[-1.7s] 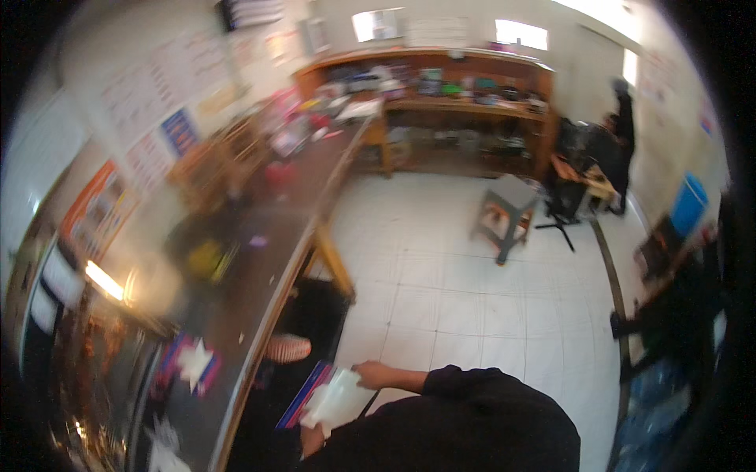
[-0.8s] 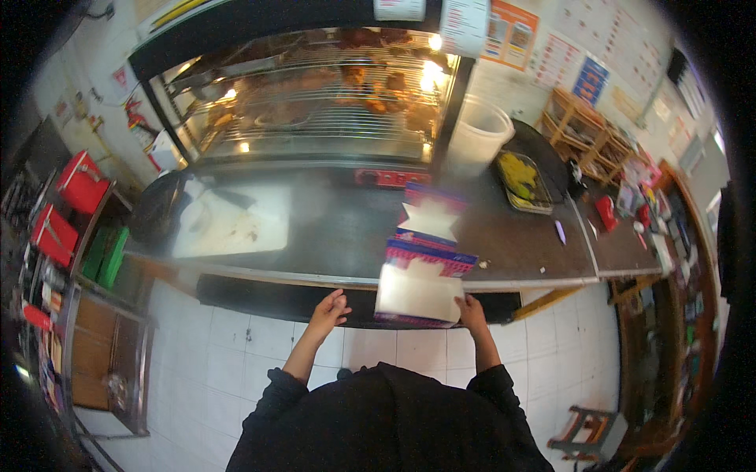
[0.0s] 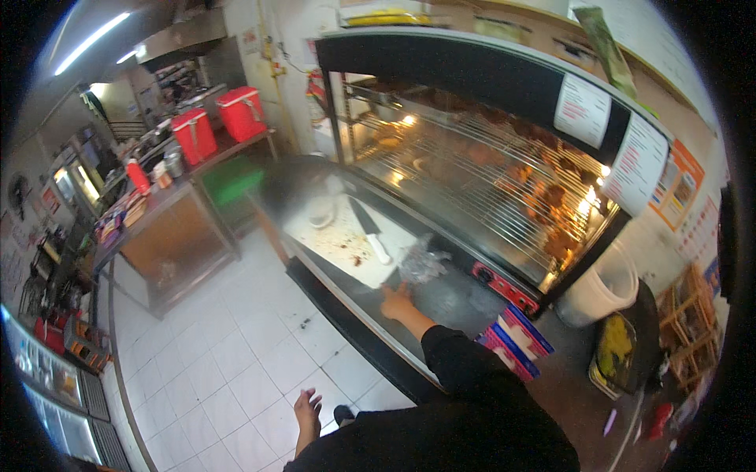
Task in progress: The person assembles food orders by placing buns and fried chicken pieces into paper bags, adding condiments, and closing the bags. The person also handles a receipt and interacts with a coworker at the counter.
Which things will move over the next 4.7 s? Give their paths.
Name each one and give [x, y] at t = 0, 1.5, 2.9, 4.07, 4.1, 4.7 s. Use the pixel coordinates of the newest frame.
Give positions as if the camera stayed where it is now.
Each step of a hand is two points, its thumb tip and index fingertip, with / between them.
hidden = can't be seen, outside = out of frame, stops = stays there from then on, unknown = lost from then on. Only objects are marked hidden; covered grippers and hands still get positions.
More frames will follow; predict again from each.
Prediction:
red cooler lid: [237, 96] [237, 96] [237, 96] [234, 99] [234, 97] [198, 105]
left hand: [300, 390]/[312, 391] [202, 257]/[200, 242] [231, 143]/[232, 140] [230, 114]/[226, 105] [231, 114]/[226, 105] [224, 120]/[217, 121]
right hand: [383, 305]/[386, 287] [203, 261]/[201, 265] [234, 134]/[231, 138] [254, 87]/[263, 90] [253, 85]/[263, 89] [235, 101]/[235, 101]

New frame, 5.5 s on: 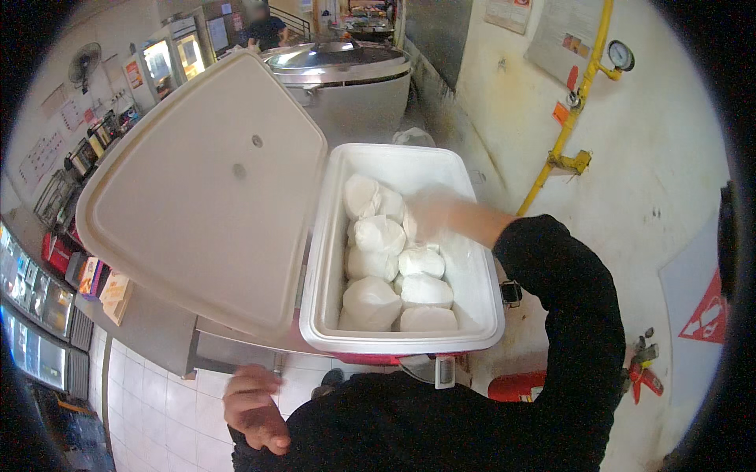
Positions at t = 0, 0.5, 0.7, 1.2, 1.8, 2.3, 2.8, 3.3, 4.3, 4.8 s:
red cooler lid: [213, 195] [213, 195] [213, 195] [230, 180] [410, 182] stops
white wrapped rice ball: [416, 221] [324, 386] [280, 385] [240, 351] [206, 360] [143, 459] outside outside hidden hidden
white wrapped rice ball: [379, 235] [379, 235] [368, 237] [407, 164] hidden hidden hidden hidden hidden hidden
left hand: [288, 456]/[256, 393] [294, 399]/[326, 350] [230, 389]/[267, 348] [207, 375]/[221, 298] [193, 369]/[214, 288] [135, 465]/[134, 445] outside outside unknown
right hand: [422, 244]/[418, 211] [372, 237]/[368, 205] [373, 261]/[370, 221] [432, 160]/[388, 149] [355, 136]/[334, 128] [132, 253]/[135, 250] [60, 373]/[64, 375] unknown

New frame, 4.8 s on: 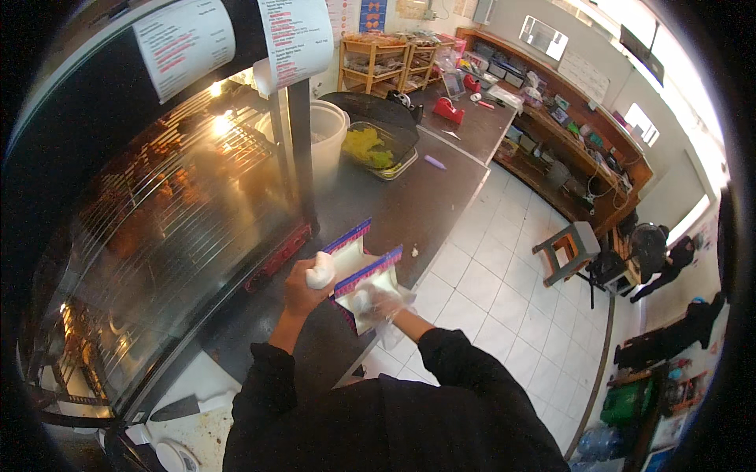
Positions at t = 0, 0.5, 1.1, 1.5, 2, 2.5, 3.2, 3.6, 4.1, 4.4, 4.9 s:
white wrapped rice ball: [320, 270] [358, 251] [344, 251] [334, 252] stops
sliding glass warmer door: [207, 218] [207, 218] [207, 218] [207, 218] [207, 202] [133, 278] [91, 343] stops
left hand: [332, 277]/[316, 260] [365, 266]/[356, 244] [353, 246]/[327, 239] [325, 254]/[318, 256] [269, 167]/[261, 144] [175, 236]/[160, 209] [192, 404]/[173, 396] [187, 455]/[178, 444] [193, 459]/[187, 449] outside/[204, 471] [184, 424]/[185, 411]
right hand: [363, 316]/[363, 289] [357, 320]/[358, 295] [363, 325]/[362, 299] [364, 323]/[357, 294] [413, 289]/[407, 273] [448, 271]/[443, 257] [235, 238]/[227, 200] [211, 164]/[220, 145] [183, 149]/[186, 135] [190, 148]/[192, 139] [231, 179]/[228, 160]

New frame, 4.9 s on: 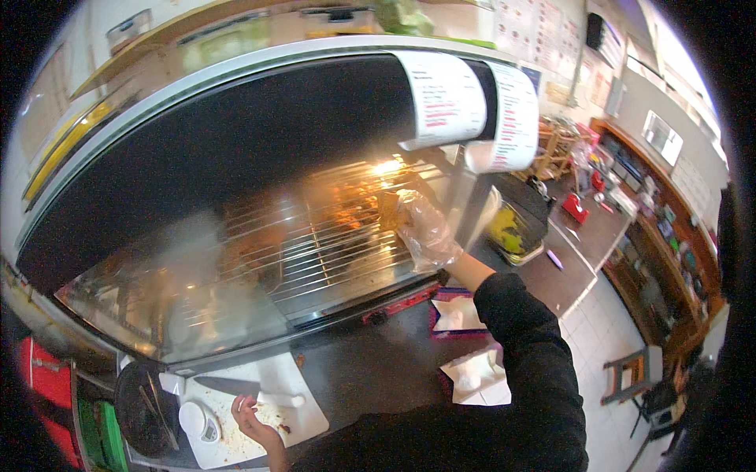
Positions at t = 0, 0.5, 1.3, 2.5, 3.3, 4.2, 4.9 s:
purple and pink paper food box: [477, 378] [477, 378] [465, 364] hidden [465, 369] stops
fried chicken piece: [393, 209] [507, 371] [483, 366] hidden [484, 366] stops
fried chicken piece: hidden hidden hidden hidden [433, 260] [467, 310] [463, 311]
left hand: [244, 408]/[250, 397] [454, 385]/[449, 354] [444, 368]/[440, 353] [301, 430]/[303, 429] [334, 412]/[335, 411] [361, 412]/[359, 409] [347, 402]/[347, 400]
right hand: [400, 226]/[402, 207] [525, 371]/[519, 349] [507, 359]/[502, 352] [325, 196]/[330, 184] [450, 267]/[440, 255] [470, 309]/[470, 304] [478, 315]/[476, 304]

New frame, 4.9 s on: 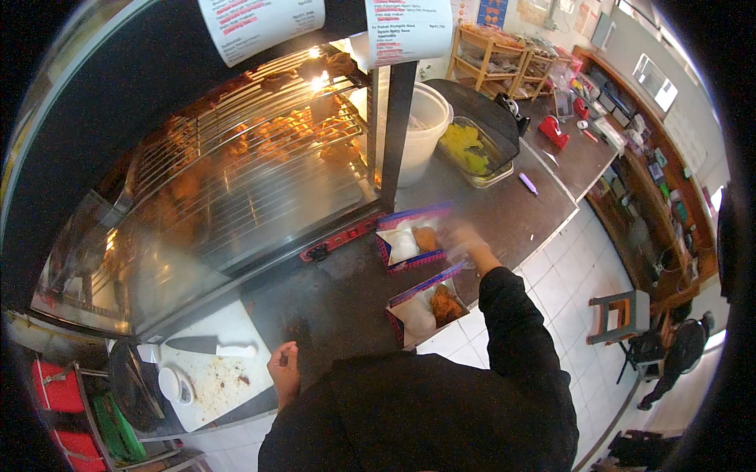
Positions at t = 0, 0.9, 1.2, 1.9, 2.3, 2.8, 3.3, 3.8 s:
fried chicken piece: [425, 238] [420, 233] [421, 233] [424, 231] [435, 220] [276, 147] hidden hidden
left hand: [293, 347]/[294, 344] [303, 334]/[303, 330] [304, 333]/[304, 330] [303, 335]/[303, 331] [305, 336]/[305, 333] [283, 368]/[282, 365] [272, 383]/[271, 380] [267, 390]/[266, 388]
right hand: [442, 243]/[440, 231] [422, 244]/[439, 242] [421, 243]/[439, 232] [428, 245]/[428, 226] [437, 242]/[446, 211] [274, 154]/[280, 141] [229, 182]/[225, 161] [224, 185]/[208, 167]

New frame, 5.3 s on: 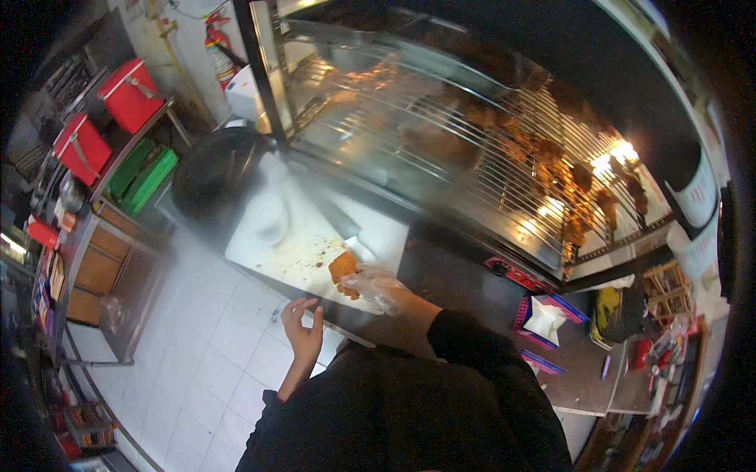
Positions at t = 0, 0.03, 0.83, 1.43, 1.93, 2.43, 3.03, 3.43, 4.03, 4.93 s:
small fried chicken fillet: [344, 271] [333, 270] [310, 258] [312, 263] [313, 265] [308, 269] [311, 264] stops
white-handled kitchen knife: [343, 223] [343, 223] [335, 216] [335, 259] [327, 255] [324, 258] [335, 255] [336, 229] [327, 214] [327, 214]
left hand: [321, 310]/[315, 303] [315, 309]/[309, 302] [317, 265]/[306, 256] [315, 278]/[308, 271] [316, 279]/[308, 272] [311, 282]/[308, 273] [312, 280]/[307, 269] stops
right hand: [346, 280]/[348, 280] [333, 281]/[339, 282] [359, 251]/[359, 238] [366, 287]/[363, 279] [364, 283]/[359, 275] [360, 284]/[357, 278] [372, 282]/[366, 277] [356, 256]/[351, 245] [323, 275]/[317, 268] [339, 235]/[336, 227]

